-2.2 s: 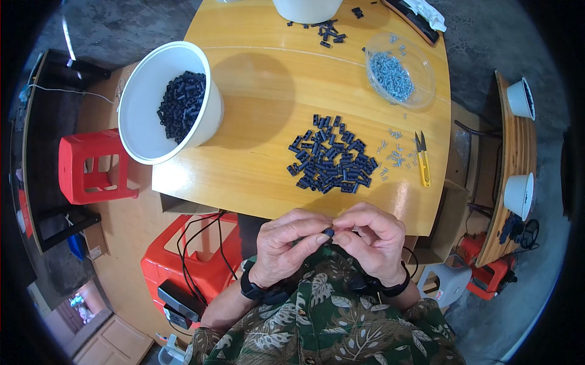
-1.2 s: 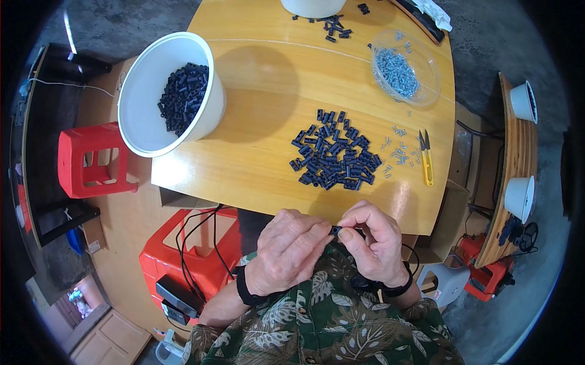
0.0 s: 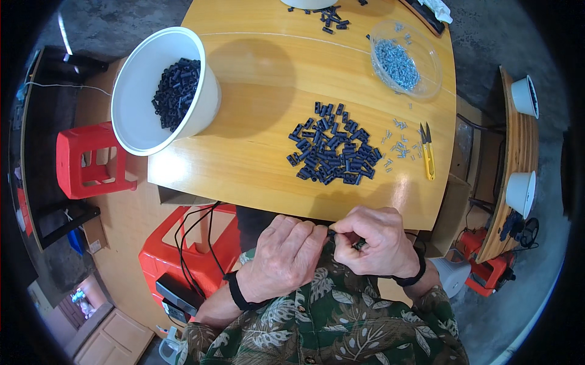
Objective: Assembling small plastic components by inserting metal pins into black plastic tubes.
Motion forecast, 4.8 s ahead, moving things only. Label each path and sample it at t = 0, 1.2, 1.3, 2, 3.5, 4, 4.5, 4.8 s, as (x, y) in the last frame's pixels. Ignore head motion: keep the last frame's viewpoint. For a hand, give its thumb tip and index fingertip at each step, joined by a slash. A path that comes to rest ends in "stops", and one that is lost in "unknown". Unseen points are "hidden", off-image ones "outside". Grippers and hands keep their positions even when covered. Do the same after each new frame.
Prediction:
black plastic tube: (330, 232) (331, 243) (330, 243) (335, 247) (328, 231) (331, 226) (328, 222) (326, 224)
small metal pin: hidden hidden hidden hidden hidden hidden (386, 165) (386, 188)
left hand: (315, 242)/(323, 227) (325, 250)/(324, 240) (325, 250)/(323, 240) (329, 258)/(329, 239) (322, 240)/(324, 227) (324, 234)/(324, 226) (325, 228)/(324, 220) (324, 230)/(324, 220)

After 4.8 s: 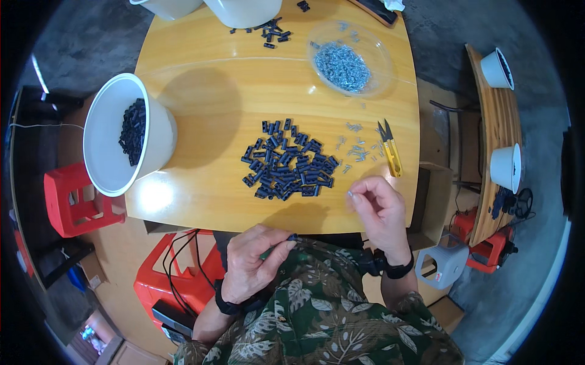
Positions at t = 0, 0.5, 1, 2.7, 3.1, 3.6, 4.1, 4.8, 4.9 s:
black plastic tube: (292, 237) (296, 251) (295, 250) (276, 236) (269, 231) (268, 224) (267, 226) (267, 232) (272, 233)
small metal pin: (350, 193) (318, 246) (302, 249) hidden hidden hidden hidden hidden hidden
black plastic tube: (261, 193) (261, 193) (261, 193) (261, 193) (261, 193) (261, 193) (260, 194) (283, 202) (289, 206)
left hand: (291, 244)/(289, 234) (293, 258)/(290, 247) (292, 257)/(289, 247) (277, 244)/(272, 236) (270, 238)/(263, 232) (267, 231)/(262, 225) (267, 232)/(261, 226) (269, 238)/(261, 232) (273, 238)/(266, 233)
right hand: (351, 194)/(354, 192) (323, 244)/(318, 238) (309, 249)/(311, 238) (285, 213)/(286, 207) (264, 183)/(257, 172) (263, 181)/(263, 175) (270, 200)/(272, 199) (286, 207)/(288, 203) (295, 207)/(290, 199)

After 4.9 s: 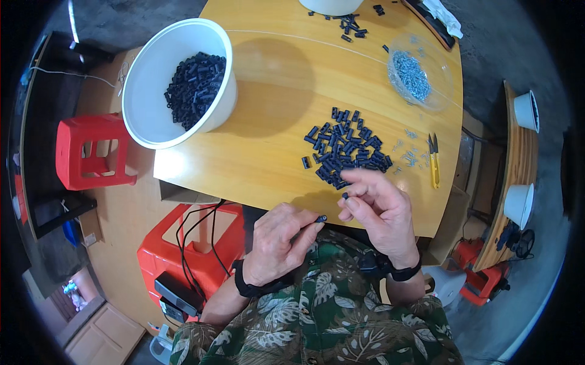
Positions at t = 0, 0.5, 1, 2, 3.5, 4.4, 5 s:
black plastic tube: (321, 219) (336, 227) (343, 237) (341, 236) (341, 237) (339, 233) (334, 234)
black plastic tube: (346, 195) (358, 215) (356, 228) (353, 235) (345, 236) (343, 231) hidden
left hand: (319, 225)/(316, 218) (332, 234)/(332, 225) (336, 245)/(338, 234) (333, 242)/(334, 233) (333, 245)/(339, 233) (332, 240)/(336, 227) (333, 250)/(342, 235)
right hand: (351, 197)/(347, 188) (360, 220)/(357, 208) (360, 230)/(359, 221) (356, 242)/(359, 231) (349, 237)/(348, 234) (345, 236)/(344, 228) (341, 257)/(326, 235)

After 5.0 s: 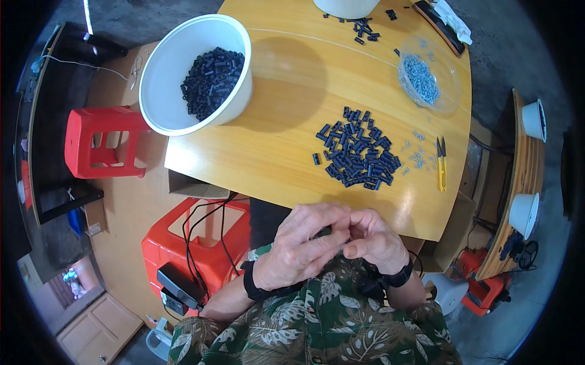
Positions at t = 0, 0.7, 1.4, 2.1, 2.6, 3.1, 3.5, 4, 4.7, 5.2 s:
black plastic tube: (316, 159) (316, 159) (316, 159) (316, 158) (324, 189) (333, 228) (338, 230) (346, 229) (339, 218) (339, 219)
left hand: (339, 247)/(349, 231) (328, 238)/(331, 224) (194, 201)/(188, 196) (314, 167)/(312, 158) (303, 173)/(306, 166) (321, 233)/(320, 199) (326, 235)/(326, 201) (336, 238)/(345, 219) (329, 226)/(333, 212) (330, 224)/(331, 216)
right hand: (346, 254)/(332, 232) (337, 233)/(321, 223) (367, 203)/(361, 204) (356, 206)/(353, 204) (354, 205)/(351, 204) (344, 229)/(346, 219) (343, 234)/(346, 225) (357, 218)/(345, 221) (340, 222)/(346, 216) (402, 189)/(404, 183)

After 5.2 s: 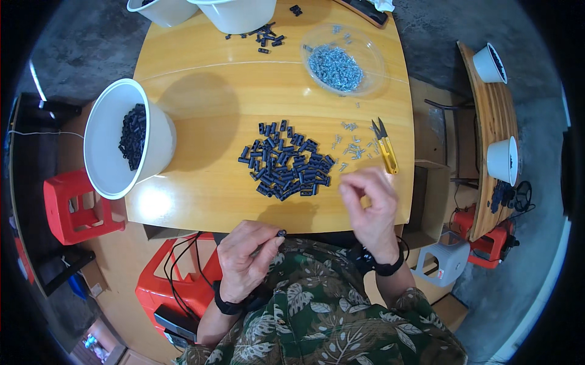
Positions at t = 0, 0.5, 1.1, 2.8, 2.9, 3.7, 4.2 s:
black plastic tube: (282, 234) (282, 231) (290, 245) (296, 251) (296, 251) (285, 238) (274, 236)
small metal pin: (343, 167) (341, 168) (310, 235) (292, 251) (292, 251) hidden hidden
left hand: (279, 239)/(277, 232) (280, 238)/(277, 230) (285, 252)/(281, 243) (285, 257)/(284, 247) (286, 257)/(284, 247) (278, 247)/(274, 236) (269, 244)/(262, 235)
right hand: (344, 186)/(344, 180) (345, 175)/(347, 171) (318, 235)/(311, 228) (298, 250)/(298, 233) (297, 251)/(297, 233) (288, 235)/(290, 228) (260, 178)/(267, 179)

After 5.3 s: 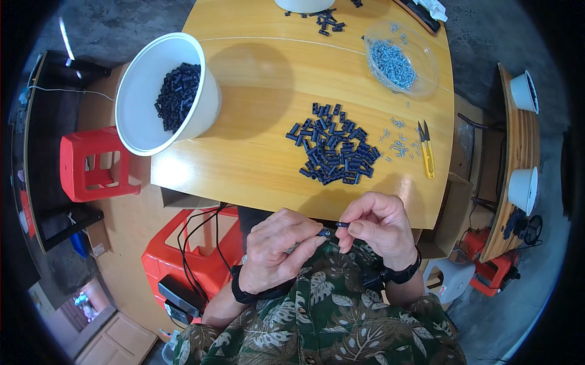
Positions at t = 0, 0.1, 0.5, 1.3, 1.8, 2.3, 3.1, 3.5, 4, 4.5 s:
black plastic tube: (324, 233) (325, 233) (325, 233) (326, 233) (327, 231) (328, 232) (328, 227) (323, 227) (318, 228) (312, 228)
left hand: (320, 240)/(318, 230) (320, 240)/(318, 230) (320, 241)/(319, 228) (319, 240)/(319, 228) (316, 238)/(319, 227) (322, 240)/(323, 230) (321, 236)/(324, 220) (322, 243)/(326, 227) (325, 252)/(328, 235) (309, 239)/(306, 228)
right hand: (351, 226)/(345, 219) (351, 228)/(346, 222) (346, 235)/(341, 226) (342, 237)/(338, 227) (340, 234)/(338, 227) (344, 228)/(340, 223) (333, 226)/(334, 225) (323, 243)/(315, 227) (329, 257)/(305, 231) (330, 228)/(321, 214)

